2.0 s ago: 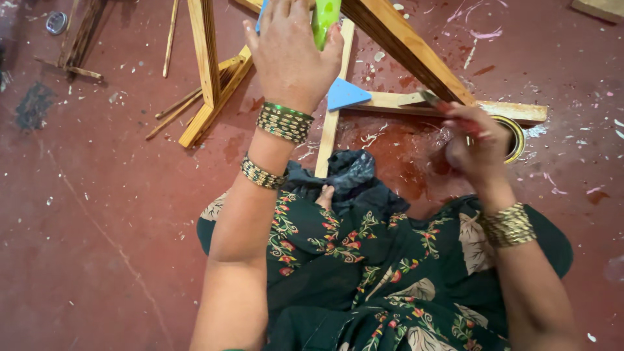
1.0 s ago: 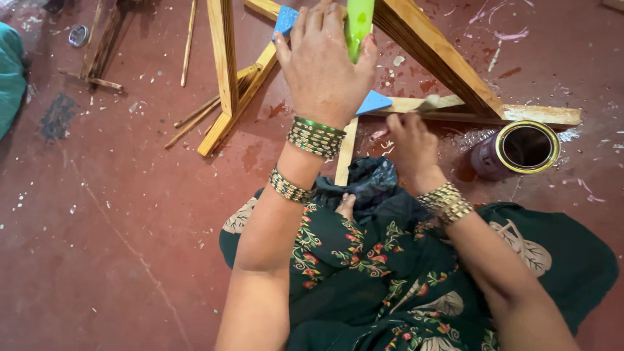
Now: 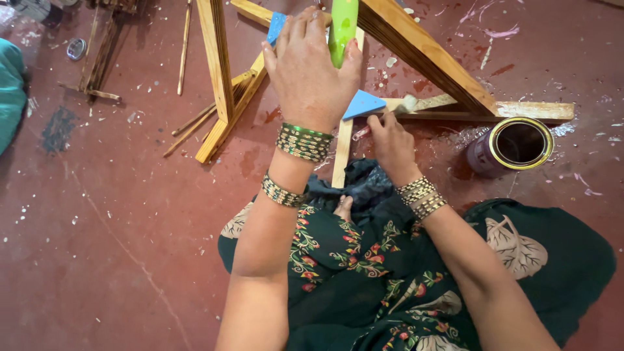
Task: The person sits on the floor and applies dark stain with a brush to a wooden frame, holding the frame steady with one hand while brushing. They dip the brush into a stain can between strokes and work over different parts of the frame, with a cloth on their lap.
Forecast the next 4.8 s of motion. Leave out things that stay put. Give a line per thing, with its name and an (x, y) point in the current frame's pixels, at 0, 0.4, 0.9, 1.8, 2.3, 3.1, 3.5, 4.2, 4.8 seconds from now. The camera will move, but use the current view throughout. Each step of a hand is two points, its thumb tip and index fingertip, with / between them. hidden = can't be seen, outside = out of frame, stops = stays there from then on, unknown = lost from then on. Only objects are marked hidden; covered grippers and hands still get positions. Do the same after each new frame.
red-handled paintbrush: (384, 118) (526, 126) (523, 133) (585, 149) (508, 127) (408, 112) (408, 112) (382, 116) (396, 110)
left hand: (352, 44)/(323, 14) (344, 37)/(317, 13) (329, 40)/(301, 11) (332, 37)/(305, 10) (342, 35)/(317, 12) (345, 39)/(322, 14) stops
right hand: (379, 129)/(374, 120) (517, 129)/(519, 128) (507, 142)/(510, 135) (623, 158)/(623, 154) (503, 133)/(507, 123) (403, 127)/(401, 111) (404, 122)/(404, 109) (381, 129)/(376, 112) (391, 122)/(395, 107)

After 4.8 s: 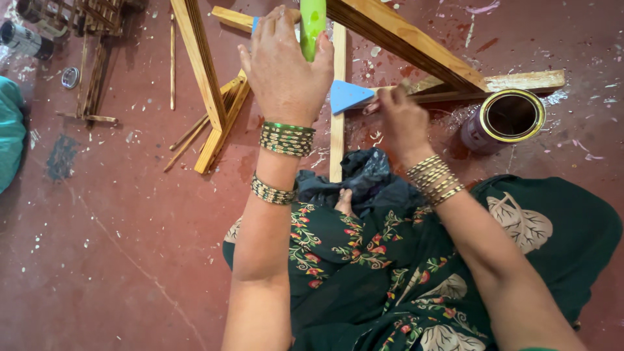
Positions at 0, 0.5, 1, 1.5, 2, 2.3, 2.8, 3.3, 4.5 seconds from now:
red-handled paintbrush: (388, 99) (423, 88) (428, 85) (436, 84) (426, 90) (387, 85) (365, 70) (392, 122) (394, 128)
left hand: (322, 37)/(296, 16) (329, 33)/(299, 11) (327, 36)/(298, 10) (333, 35)/(303, 9) (326, 38)/(299, 13) (329, 44)/(300, 18) (331, 57)/(303, 30) (330, 40)/(301, 17) (334, 36)/(305, 22)
right hand: (385, 112)/(386, 96) (411, 87)/(419, 83) (422, 82)/(430, 79) (429, 84)/(437, 80) (418, 92)/(425, 88) (386, 91)/(385, 83) (365, 80)/(362, 71) (397, 141)/(384, 130) (393, 148)/(387, 130)

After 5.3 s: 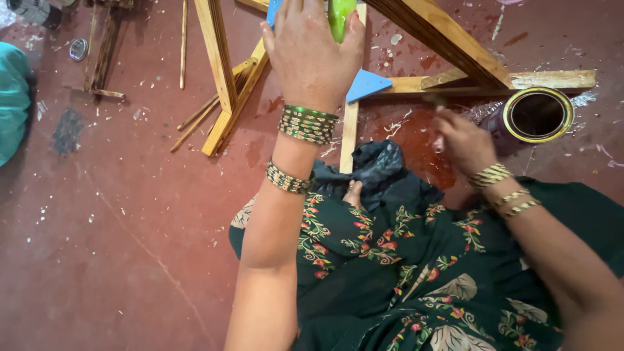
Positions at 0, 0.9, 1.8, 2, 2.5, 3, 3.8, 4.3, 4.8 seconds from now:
red-handled paintbrush: (440, 122) (443, 120) (466, 124) (445, 123) (419, 114) (440, 123) (453, 117) (455, 125) (394, 131)
right hand: (439, 136)/(433, 123) (446, 144)/(437, 130) (458, 137)/(452, 126) (444, 143)/(439, 130) (424, 140)/(412, 128) (437, 149)/(428, 133) (437, 132)/(433, 118) (442, 140)/(437, 125) (401, 148)/(388, 137)

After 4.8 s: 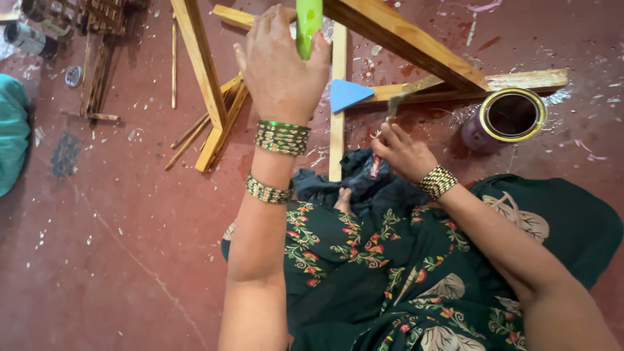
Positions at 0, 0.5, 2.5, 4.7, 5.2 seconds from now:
red-handled paintbrush: (384, 137) (384, 104) (366, 111) (585, 87) (528, 95)
left hand: (317, 35)/(289, 12) (333, 30)/(304, 17) (347, 29)/(325, 27) unknown
right hand: (393, 153)/(379, 143) (376, 114)/(377, 105) (368, 122)/(361, 112) (598, 84)/(589, 85) (520, 101)/(525, 98)

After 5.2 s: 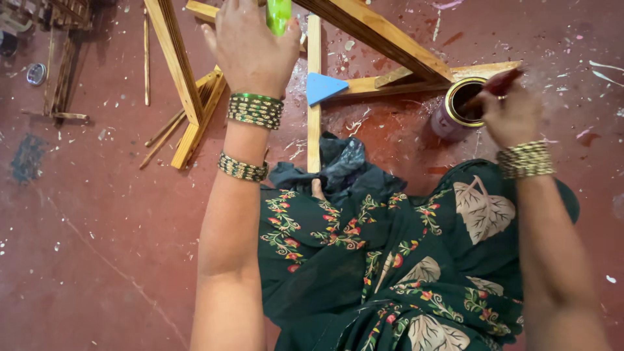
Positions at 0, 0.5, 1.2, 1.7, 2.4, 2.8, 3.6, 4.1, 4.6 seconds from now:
red-handled paintbrush: (490, 90) (560, 79) (542, 107) (518, 71) (499, 72) (501, 79) (520, 79) (530, 79) (458, 38)
left hand: (290, 20)/outside (286, 26)/(250, 2) (267, 41)/(241, 19) (250, 59)/(226, 32) (243, 74)/(220, 48) (247, 69)/(221, 44) (244, 69)/(221, 44) (246, 64)/(221, 41) (268, 55)/(239, 32)
right hand: (484, 95)/(488, 93) (556, 79)/(563, 76) (583, 107)/(583, 106) (522, 64)/(533, 60) (491, 74)/(496, 69) (503, 77)/(511, 73) (520, 77)/(530, 71) (529, 86)/(534, 80) (445, 40)/(454, 32)

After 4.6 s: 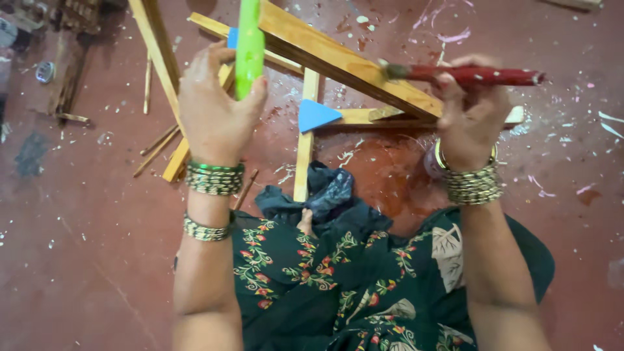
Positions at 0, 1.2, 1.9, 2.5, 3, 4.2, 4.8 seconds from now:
red-handled paintbrush: (460, 75) (403, 84) (462, 111) (485, 91) (492, 102) (429, 122) (412, 124)
left hand: (261, 80)/(233, 55) (311, 50)/(284, 30) (318, 48)/(288, 23) (311, 49)/(282, 28) (310, 51)/(281, 30) (307, 50)/(275, 30) (304, 54)/(270, 34)
right hand: (446, 75)/(456, 69) (396, 91)/(413, 78) (461, 118)/(481, 113) (478, 92)/(490, 85) (488, 102)/(494, 98) (421, 127)/(422, 119) (417, 130)/(415, 124)

